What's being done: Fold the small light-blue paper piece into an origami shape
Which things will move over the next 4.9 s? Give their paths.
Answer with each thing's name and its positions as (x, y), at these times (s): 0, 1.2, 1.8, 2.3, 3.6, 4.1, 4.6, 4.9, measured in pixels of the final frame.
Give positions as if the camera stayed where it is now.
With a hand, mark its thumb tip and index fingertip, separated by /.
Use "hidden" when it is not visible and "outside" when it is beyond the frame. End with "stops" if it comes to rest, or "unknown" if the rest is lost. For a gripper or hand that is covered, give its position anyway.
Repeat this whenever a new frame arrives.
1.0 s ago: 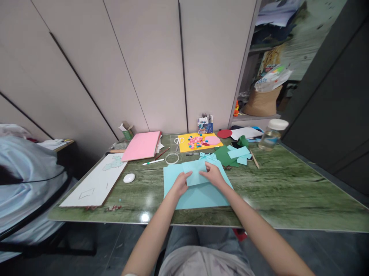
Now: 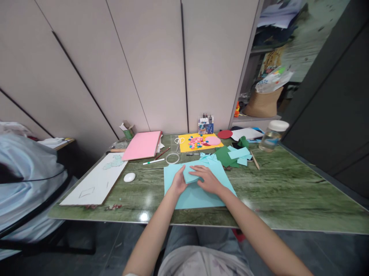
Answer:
small light-blue origami paper: (191, 176) (197, 183) (196, 173) (196, 173) (197, 170) (201, 127) (206, 128) (207, 129)
left hand: (186, 166)/(192, 166) (196, 177)/(197, 175) (194, 172)/(191, 169) (195, 173)/(192, 169) (196, 168)/(193, 165) (196, 127)/(187, 120) (200, 134)/(202, 130) (203, 136)/(202, 126)
right hand: (202, 181)/(189, 173) (197, 174)/(195, 172) (202, 166)/(201, 166) (200, 167)/(202, 168) (202, 162)/(202, 164) (200, 129)/(199, 127) (203, 129)/(202, 131) (205, 131)/(204, 130)

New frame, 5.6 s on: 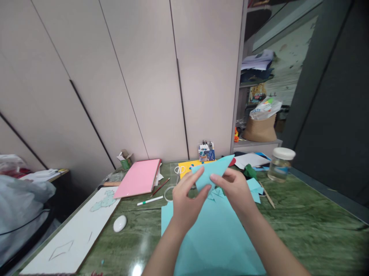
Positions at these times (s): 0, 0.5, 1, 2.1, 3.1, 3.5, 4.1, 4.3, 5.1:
left hand: (208, 186)/(204, 169) (208, 190)/(204, 171) (206, 187)/(199, 168) (206, 187)/(202, 168) (206, 185)/(200, 166) (206, 184)/(200, 166) (203, 182)/(196, 163) (203, 181)/(195, 162) (203, 181)/(194, 160)
right hand: (211, 176)/(206, 172) (212, 179)/(209, 178) (212, 177)/(217, 185) (215, 175)/(218, 182) (210, 177)/(216, 186) (210, 177)/(214, 184) (209, 177)/(217, 187) stops

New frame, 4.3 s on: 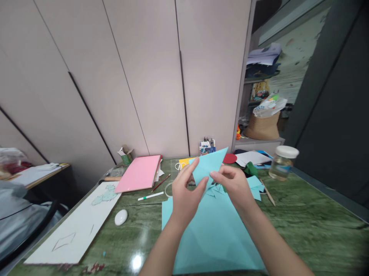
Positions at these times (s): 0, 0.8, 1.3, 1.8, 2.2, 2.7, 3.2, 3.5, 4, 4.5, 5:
small light-blue origami paper: (208, 165) (206, 165) (207, 164) (209, 164) (212, 165) (216, 166) (217, 165) (217, 166) (214, 164) stops
left hand: (204, 178)/(197, 158) (205, 178)/(196, 156) (207, 180)/(197, 155) (212, 184)/(199, 155) (214, 186)/(201, 157) (216, 189)/(206, 160) (215, 191)/(206, 159) (216, 191)/(207, 158) (215, 188)/(206, 159) (216, 190)/(205, 158) (220, 195)/(205, 158)
right hand: (210, 173)/(218, 184) (209, 174)/(217, 184) (211, 173)/(219, 183) (212, 173)/(214, 180) (211, 172)/(208, 174) (214, 171)/(210, 169) (215, 170)/(211, 168) (215, 169)/(212, 169) (213, 172)/(211, 175) (215, 168)/(224, 181) (218, 167)/(222, 177)

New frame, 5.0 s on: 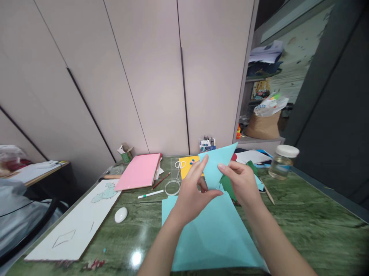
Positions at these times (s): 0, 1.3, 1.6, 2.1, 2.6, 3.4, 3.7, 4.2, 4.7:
small light-blue origami paper: (216, 162) (230, 156) (237, 153) (214, 161) (205, 160) (207, 160) (210, 162) (212, 168) (215, 171)
left hand: (221, 194)/(206, 157) (220, 181)/(217, 183) (214, 179)/(212, 183) (208, 175)/(207, 165) (205, 178)/(200, 157) (209, 185)/(204, 160) (208, 188)/(209, 164) (206, 193)/(211, 167) (208, 194)/(214, 168)
right hand: (219, 166)/(223, 176) (232, 160)/(235, 174) (241, 157)/(240, 169) (218, 165)/(222, 174) (208, 171)/(216, 182) (213, 167)/(218, 178) (217, 166)/(220, 173) (225, 162)/(226, 167) (238, 157)/(238, 158)

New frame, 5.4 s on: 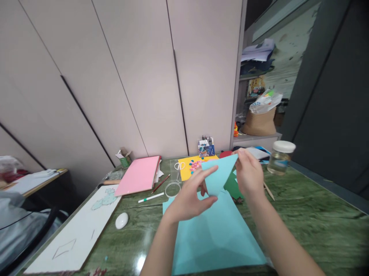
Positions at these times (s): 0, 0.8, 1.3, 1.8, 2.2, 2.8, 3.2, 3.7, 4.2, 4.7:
small light-blue origami paper: (217, 171) (207, 170) (205, 174) (209, 176) (207, 175) (207, 173) (204, 170) (202, 166) (198, 165) (196, 162)
left hand: (214, 198)/(216, 167) (205, 179)/(199, 159) (206, 188)/(210, 179) (208, 188)/(212, 173) (208, 188)/(210, 170) (207, 189)/(207, 167) (206, 188)/(204, 164) (206, 186)/(200, 160) (204, 186)/(195, 157) (197, 179)/(192, 156)
right hand: (242, 149)/(235, 158) (216, 164)/(224, 175) (221, 162)/(224, 169) (229, 157)/(234, 173) (227, 158)/(228, 170) (219, 163)/(226, 175) (213, 166)/(222, 178) (206, 170)/(215, 180) (200, 176)/(211, 185) (199, 177)/(209, 186)

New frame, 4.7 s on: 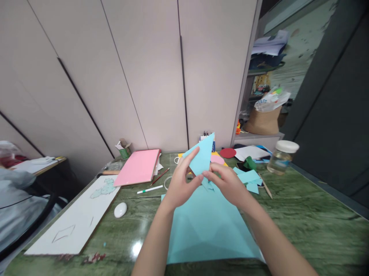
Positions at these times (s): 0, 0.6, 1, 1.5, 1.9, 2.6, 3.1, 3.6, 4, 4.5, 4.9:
small light-blue origami paper: (201, 156) (196, 156) (192, 156) (190, 153) (195, 154) (204, 152) (207, 155) (215, 150) (233, 141) (208, 154) (202, 155)
left hand: (201, 173)/(197, 149) (197, 164)/(190, 148) (194, 163)/(187, 147) (195, 164)/(184, 146) (204, 169)/(190, 146) (210, 177)/(212, 162) (208, 181)/(214, 170) (204, 173)/(199, 159) (200, 166)/(193, 157) (210, 171)/(203, 160) (206, 168)/(200, 157)
right hand: (203, 172)/(213, 181) (199, 175)/(209, 185) (196, 179)/(205, 187) (198, 178)/(207, 187) (206, 165)/(206, 171) (212, 164)/(212, 168) (215, 161)/(218, 165) (225, 153)/(226, 157) (244, 145)/(244, 150) (218, 156)/(219, 160) (203, 167)/(207, 172)

